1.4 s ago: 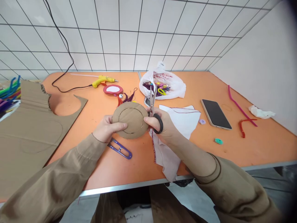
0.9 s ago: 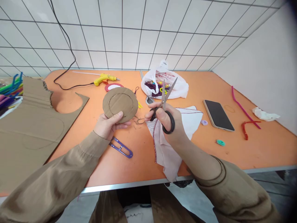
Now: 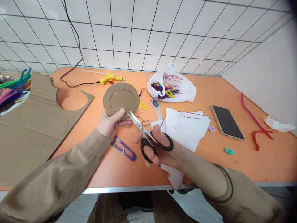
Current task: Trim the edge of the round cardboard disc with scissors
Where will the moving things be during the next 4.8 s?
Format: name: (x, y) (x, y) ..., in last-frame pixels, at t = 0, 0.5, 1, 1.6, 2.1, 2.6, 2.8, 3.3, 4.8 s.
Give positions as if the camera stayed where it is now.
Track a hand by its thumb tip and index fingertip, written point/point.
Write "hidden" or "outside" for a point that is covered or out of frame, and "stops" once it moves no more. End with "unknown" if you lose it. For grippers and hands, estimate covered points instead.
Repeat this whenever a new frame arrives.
round cardboard disc: (121, 101) (122, 101) (125, 102) (127, 104) (127, 104) (119, 99) (113, 97) (122, 100) (123, 103)
left hand: (130, 110)/(126, 108) (129, 109)/(126, 108) (131, 111)/(128, 110) (133, 113)/(129, 114) (134, 114)/(129, 114) (125, 106)/(121, 105) (121, 104)/(118, 103) (128, 110)/(127, 110) (132, 114)/(130, 113)
right hand: (155, 123)/(137, 145) (154, 122)/(139, 144) (155, 121)/(136, 142) (154, 122)/(137, 147) (151, 121)/(142, 147) (153, 124)/(137, 148) (158, 126)/(137, 149) (159, 126)/(137, 147) (151, 129)/(130, 145)

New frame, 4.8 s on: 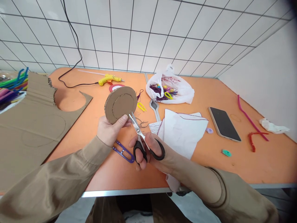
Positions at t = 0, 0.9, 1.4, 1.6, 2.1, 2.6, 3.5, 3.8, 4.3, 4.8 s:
round cardboard disc: (121, 105) (122, 105) (123, 106) (121, 104) (119, 101) (123, 103) (124, 104) (124, 105) (123, 104) (116, 101)
left hand: (130, 115)/(129, 115) (130, 116)/(129, 119) (130, 116)/(128, 117) (127, 112)/(123, 110) (125, 111)/(123, 108) (129, 115)/(126, 114) (128, 113)/(127, 117) (129, 113)/(127, 115) (128, 112)/(126, 114) (121, 108)/(121, 106)
right hand: (149, 131)/(128, 147) (152, 129)/(132, 150) (147, 127)/(136, 149) (149, 129)/(134, 151) (153, 127)/(138, 149) (152, 126)/(136, 149) stops

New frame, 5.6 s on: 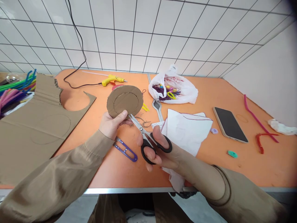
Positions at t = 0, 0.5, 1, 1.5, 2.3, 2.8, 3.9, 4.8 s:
round cardboard disc: (125, 102) (125, 102) (127, 102) (118, 98) (125, 102) (126, 103) (128, 104) (131, 106)
left hand: (132, 111)/(129, 110) (131, 111)/(128, 112) (132, 111)/(129, 116) (123, 106)/(120, 108) (128, 109)/(128, 110) (130, 111)/(128, 110) (136, 120)/(133, 116) (134, 120)/(133, 119)
right hand: (157, 123)/(140, 145) (152, 128)/(137, 147) (155, 127)/(136, 150) (161, 124)/(140, 154) (157, 126)/(138, 149) (156, 126)/(136, 145) (156, 126)/(136, 147) (151, 126)/(135, 150)

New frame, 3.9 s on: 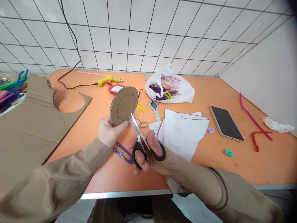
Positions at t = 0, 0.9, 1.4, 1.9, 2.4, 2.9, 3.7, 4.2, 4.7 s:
round cardboard disc: (124, 105) (127, 107) (123, 104) (119, 99) (123, 101) (122, 102) (125, 103) stops
left hand: (132, 121)/(129, 117) (130, 122)/(129, 120) (128, 116)/(125, 114) (127, 117)/(124, 111) (130, 118)/(126, 114) (129, 119)/(126, 115) (130, 120)/(127, 118) (130, 119)/(128, 116) (133, 120)/(128, 115)
right hand: (152, 128)/(132, 149) (146, 128)/(131, 153) (146, 136)/(129, 156) (152, 125)/(134, 152) (154, 123)/(135, 149) (156, 122)/(136, 148) (151, 128)/(134, 149) (149, 129)/(136, 155) (151, 127)/(134, 150)

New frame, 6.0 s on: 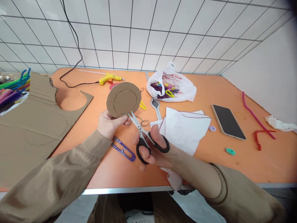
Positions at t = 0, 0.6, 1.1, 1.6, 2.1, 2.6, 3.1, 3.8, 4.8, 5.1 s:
left hand: (131, 117)/(128, 116) (130, 117)/(127, 118) (127, 116)/(126, 118) (129, 115)/(126, 116) (126, 113)/(123, 110) (130, 116)/(127, 115) (129, 117)/(126, 117) (131, 117)/(127, 116) (130, 115)/(126, 110) (133, 116)/(127, 112)
right hand: (155, 122)/(137, 144) (151, 122)/(134, 146) (150, 128)/(137, 151) (152, 122)/(141, 147) (156, 123)/(138, 145) (152, 122)/(136, 143) (150, 131)/(131, 149) (153, 123)/(136, 147) (154, 122)/(138, 145) (153, 120)/(139, 142)

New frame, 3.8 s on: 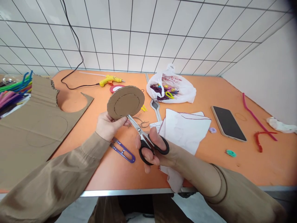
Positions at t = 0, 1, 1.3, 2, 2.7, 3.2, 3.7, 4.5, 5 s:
left hand: (131, 118)/(127, 117) (130, 116)/(126, 112) (133, 117)/(127, 113) (128, 115)/(123, 111) (124, 118)/(123, 113) (131, 120)/(128, 113) (131, 117)/(127, 114) (132, 117)/(128, 115) (135, 117)/(129, 114)
right hand: (152, 124)/(136, 148) (153, 124)/(138, 146) (153, 122)/(139, 144) (153, 124)/(138, 150) (154, 124)/(136, 141) (154, 122)/(136, 144) (151, 123)/(135, 146) (153, 121)/(138, 143) (153, 124)/(135, 146)

